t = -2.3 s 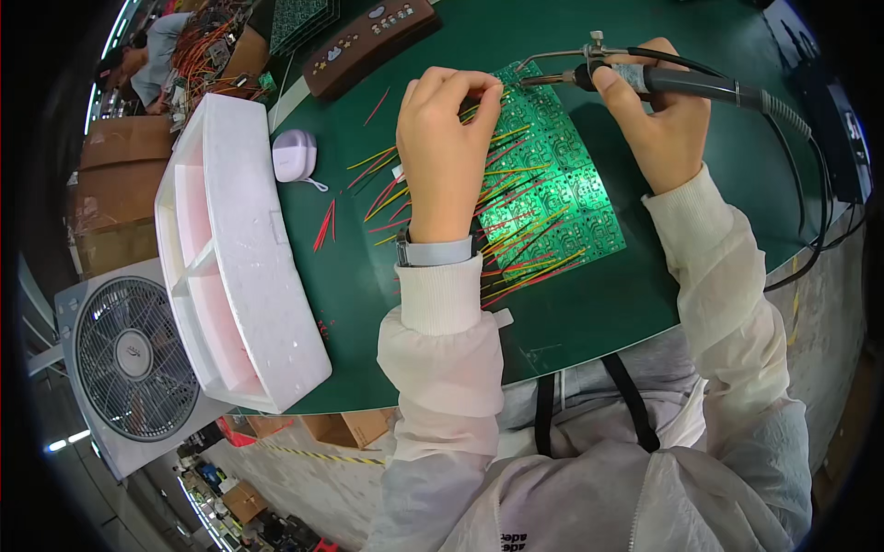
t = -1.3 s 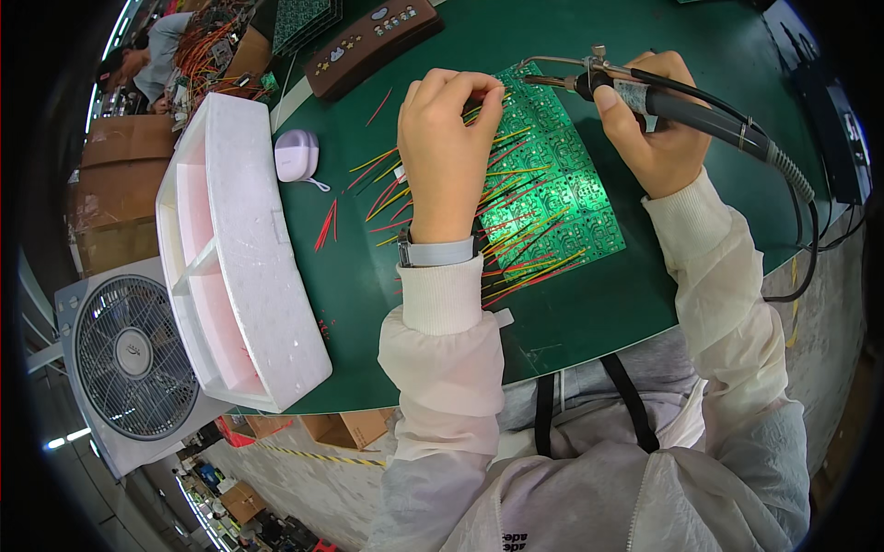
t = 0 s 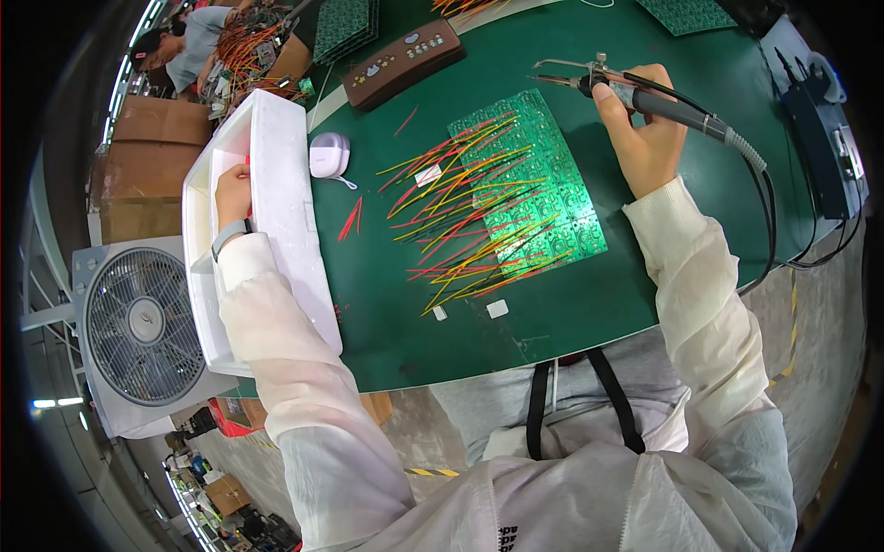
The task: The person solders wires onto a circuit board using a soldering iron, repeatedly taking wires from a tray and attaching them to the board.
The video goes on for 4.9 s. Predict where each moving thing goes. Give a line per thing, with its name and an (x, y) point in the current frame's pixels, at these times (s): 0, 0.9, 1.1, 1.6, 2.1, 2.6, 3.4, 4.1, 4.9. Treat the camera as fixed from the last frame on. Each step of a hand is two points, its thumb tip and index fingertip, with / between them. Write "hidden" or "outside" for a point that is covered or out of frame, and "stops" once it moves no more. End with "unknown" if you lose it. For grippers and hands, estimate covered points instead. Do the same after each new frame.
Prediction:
soldering iron with solder feed tube: (644, 99) (664, 120) (669, 135) (656, 136) (657, 134) (656, 136) (650, 166) stops
left hand: (260, 173)/(255, 170) (508, 139)/(504, 134) (515, 143)/(511, 138) stops
right hand: (595, 86)/(616, 86) (625, 111)/(640, 105) (641, 120)/(651, 119) (627, 125)/(637, 127) (624, 123)/(630, 128) (623, 126)/(631, 127) (608, 156)/(633, 146) stops

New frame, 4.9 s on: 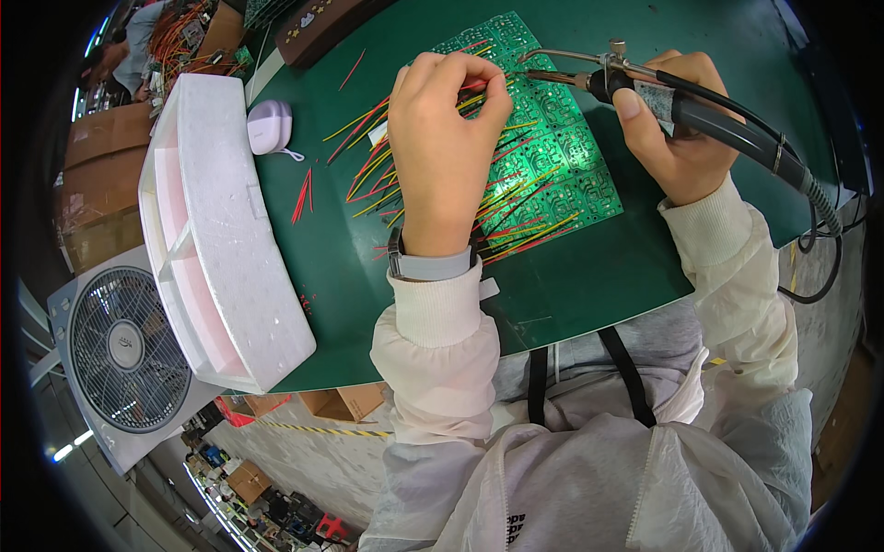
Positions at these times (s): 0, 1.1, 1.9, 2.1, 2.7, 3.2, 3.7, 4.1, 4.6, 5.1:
soldering iron with solder feed tube: (671, 106) (667, 106) (672, 103) (679, 81) (700, 55) (690, 57) (675, 48) (673, 46) stops
short red wire: hidden hidden hidden hidden hidden hidden hidden hidden (123, 121) (270, 106)
left hand: (495, 82)/(486, 75) (494, 81)/(486, 74) (494, 83)/(488, 77) (493, 82)/(487, 78) (480, 65)/(474, 64) (181, 118)/(180, 118) (213, 157)/(209, 155) (173, 160)/(176, 161) (124, 120)/(135, 105) (299, 116)/(278, 92)
right hand: (617, 94)/(645, 80) (613, 93)/(644, 82) (617, 89)/(645, 77) (626, 65)/(649, 61) (642, 14)/(661, 11) (632, 21)/(654, 16) (621, 20)/(641, 15) stops

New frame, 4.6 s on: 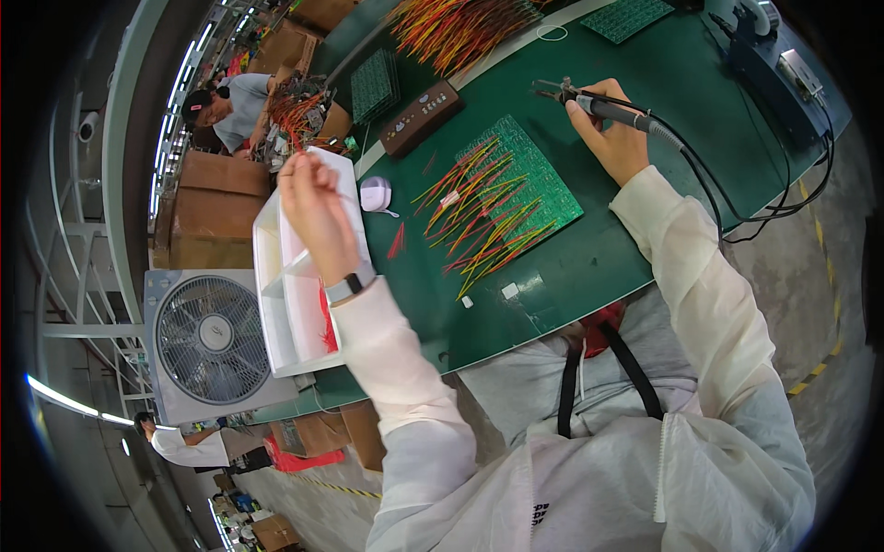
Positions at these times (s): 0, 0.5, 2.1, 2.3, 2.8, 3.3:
soldering iron with solder feed tube: (608, 109) (602, 110) (611, 124) (617, 121) (620, 142) (614, 145)
short red wire: (294, 161) (375, 182) (506, 178) stops
left hand: (296, 161)/(302, 156) (394, 190)/(380, 174) (516, 175)/(510, 174) stops
right hand: (568, 106)/(582, 101) (566, 108)/(581, 103) (577, 126)/(595, 117) (584, 124)/(601, 118) (590, 144)/(607, 141) (583, 148)/(601, 144)

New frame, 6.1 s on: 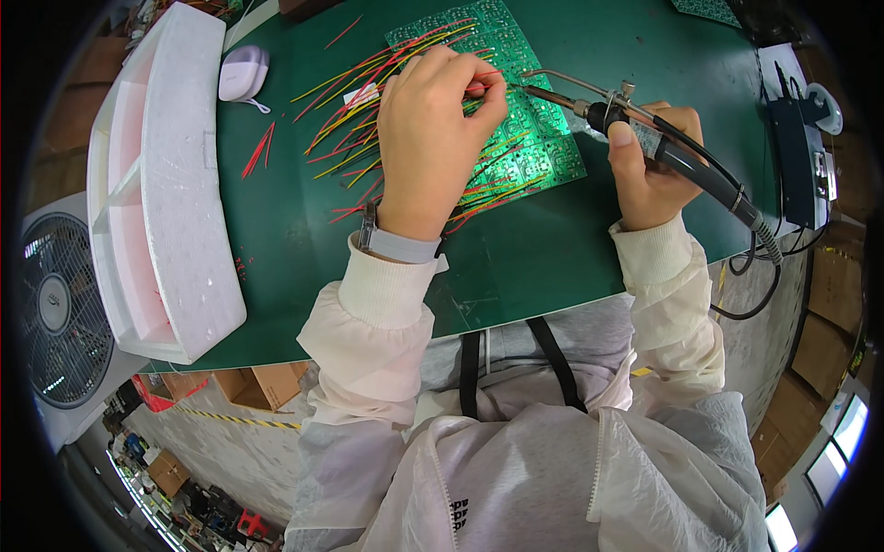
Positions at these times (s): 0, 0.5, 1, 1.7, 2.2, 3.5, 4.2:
soldering iron with solder feed tube: (649, 141) (662, 135) (683, 131) (688, 163) (674, 161) (673, 151) (669, 152)
green circuit board with red and yellow wires: (503, 105) (503, 105) (496, 83) (510, 93) stops
left hand: (492, 92)/(484, 91) (493, 91)/(486, 88) (478, 37)/(480, 33) (504, 99)/(497, 92) stops
right hand: (607, 125)/(635, 117) (621, 113)/(654, 115) (645, 97)/(673, 104) (650, 138)/(677, 135) (637, 142)/(659, 135) (637, 130)/(650, 129) (637, 132)/(649, 130)

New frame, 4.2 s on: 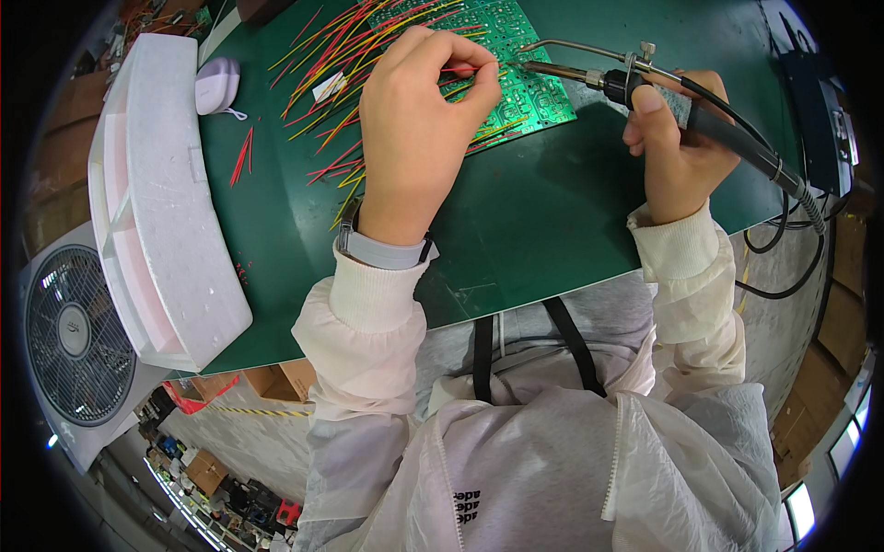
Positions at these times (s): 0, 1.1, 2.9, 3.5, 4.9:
soldering iron with solder feed tube: (674, 106) (667, 128) (663, 125) (685, 96) (707, 66)
left hand: (487, 71)/(476, 63) (482, 72)/(476, 62) (488, 70)/(478, 62) (483, 65)/(474, 55) (164, 101)/(166, 101)
right hand: (633, 86)/(648, 83) (619, 113)/(663, 107) (614, 109)/(658, 103) (644, 74)/(675, 73) (680, 40)/(687, 46)

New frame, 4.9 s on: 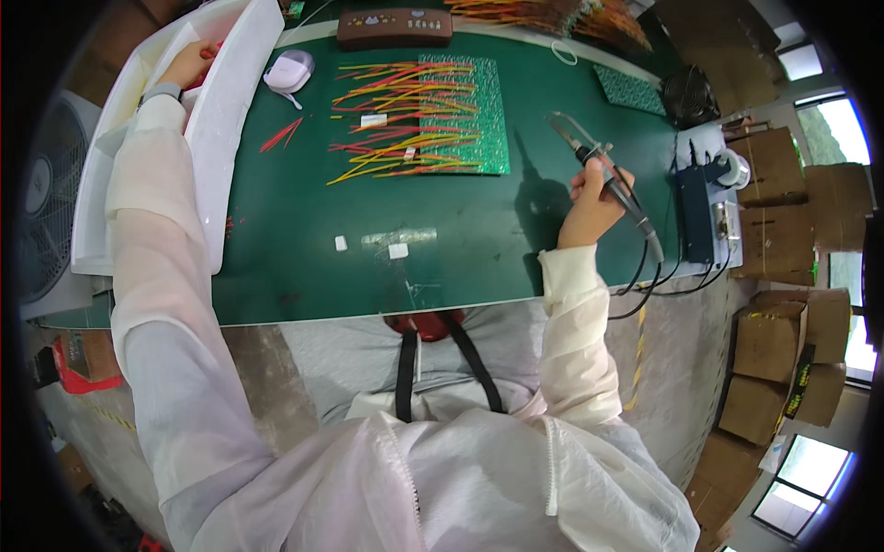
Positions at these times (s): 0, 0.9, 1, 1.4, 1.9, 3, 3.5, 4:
soldering iron with solder feed tube: (608, 174) (610, 180) (597, 172) (593, 184) (603, 219) (602, 201) stops
short red wire: hidden hidden hidden hidden hidden (464, 133) (471, 148) (492, 158)
left hand: (218, 55)/(218, 55) (217, 45)/(220, 36) (202, 48)/(204, 41) (192, 56)/(194, 69) (208, 54)/(211, 59) (465, 138)/(460, 133) (473, 147)/(463, 143) (483, 157)/(485, 150)
right hand: (594, 157)/(599, 162) (594, 160)/(599, 167) (589, 157)/(594, 164) (578, 165)/(588, 168) (584, 197)/(593, 199) (580, 186)/(594, 187) (580, 190)/(595, 192) (584, 191)/(599, 193)

